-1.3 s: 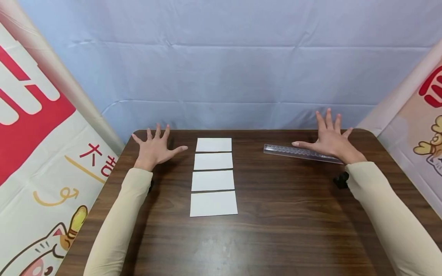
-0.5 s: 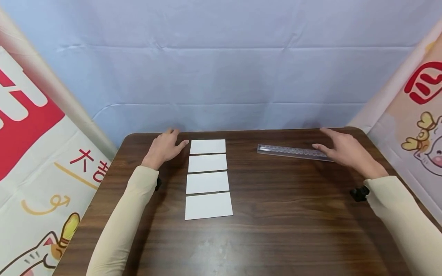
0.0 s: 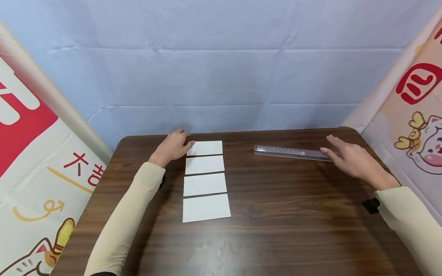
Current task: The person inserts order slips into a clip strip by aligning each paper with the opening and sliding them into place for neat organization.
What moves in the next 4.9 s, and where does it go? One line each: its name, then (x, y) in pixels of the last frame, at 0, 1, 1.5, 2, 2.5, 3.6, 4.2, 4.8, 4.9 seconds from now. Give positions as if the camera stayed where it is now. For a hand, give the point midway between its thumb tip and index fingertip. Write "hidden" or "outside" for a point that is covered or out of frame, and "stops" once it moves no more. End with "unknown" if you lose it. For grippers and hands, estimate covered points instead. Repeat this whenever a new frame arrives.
white paper order slip: (205, 148) (205, 148) (205, 148) (205, 148) (205, 148) (209, 147) (210, 143) (217, 130) (218, 128)
left hand: (197, 139) (212, 141) (214, 142) (217, 144) unknown
right hand: (329, 144) (342, 160) (343, 160) (339, 159) (337, 160) stops

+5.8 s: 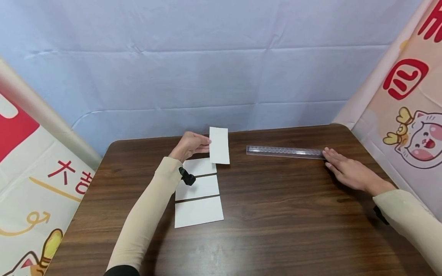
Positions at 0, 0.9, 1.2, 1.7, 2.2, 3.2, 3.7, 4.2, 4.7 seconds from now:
white paper order slip: (219, 146) (229, 159) (232, 161) (235, 163) (237, 162) (245, 164) (252, 164) (255, 164) (260, 164)
left hand: (216, 141) (226, 154) (228, 156) (232, 158) (234, 157) (241, 157) (248, 158) (251, 159) (256, 159)

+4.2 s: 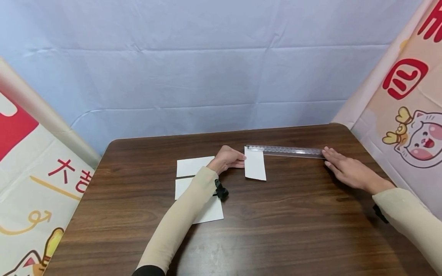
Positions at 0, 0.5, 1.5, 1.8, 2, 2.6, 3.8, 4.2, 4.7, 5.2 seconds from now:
white paper order slip: (255, 163) (260, 163) (275, 164) (279, 164) (280, 164) (290, 166) (307, 166) (312, 166) (317, 166) (320, 167)
left hand: (251, 158) (256, 158) (271, 159) (275, 160) (276, 159) (286, 160) (302, 161) (306, 161) (311, 161) (313, 161)

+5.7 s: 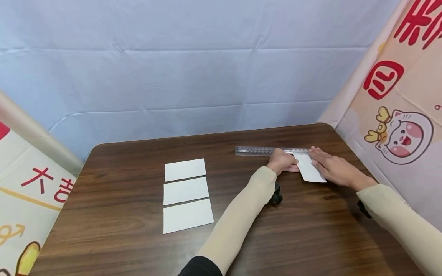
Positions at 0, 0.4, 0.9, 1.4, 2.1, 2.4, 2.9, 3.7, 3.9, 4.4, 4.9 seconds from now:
left hand: (303, 161) (302, 160) (298, 160) (290, 155) (263, 158) (242, 157) (213, 162) (199, 162) stops

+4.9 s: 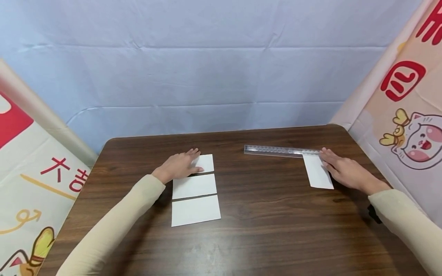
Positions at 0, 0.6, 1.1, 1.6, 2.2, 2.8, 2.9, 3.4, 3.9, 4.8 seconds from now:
white paper order slip: (198, 164) (193, 161) (196, 151) (201, 152) (215, 151) (226, 156) (227, 156) (230, 161) (233, 161) (235, 160)
left hand: (207, 161) (203, 153) (202, 141) (204, 140) (215, 142) (224, 147) (225, 148) (228, 153) (230, 153) (232, 152)

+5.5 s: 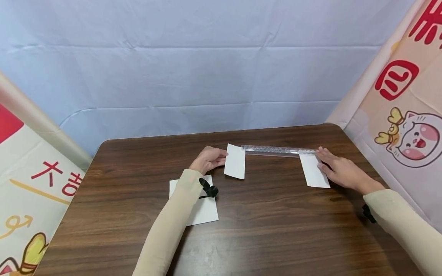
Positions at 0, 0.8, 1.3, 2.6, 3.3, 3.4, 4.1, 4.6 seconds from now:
white paper order slip: (235, 162) (243, 163) (249, 163) (262, 162) (269, 163) (270, 163) (278, 164) (284, 165)
left hand: (233, 153) (241, 154) (246, 154) (259, 155) (265, 156) (266, 156) (273, 157) (279, 157)

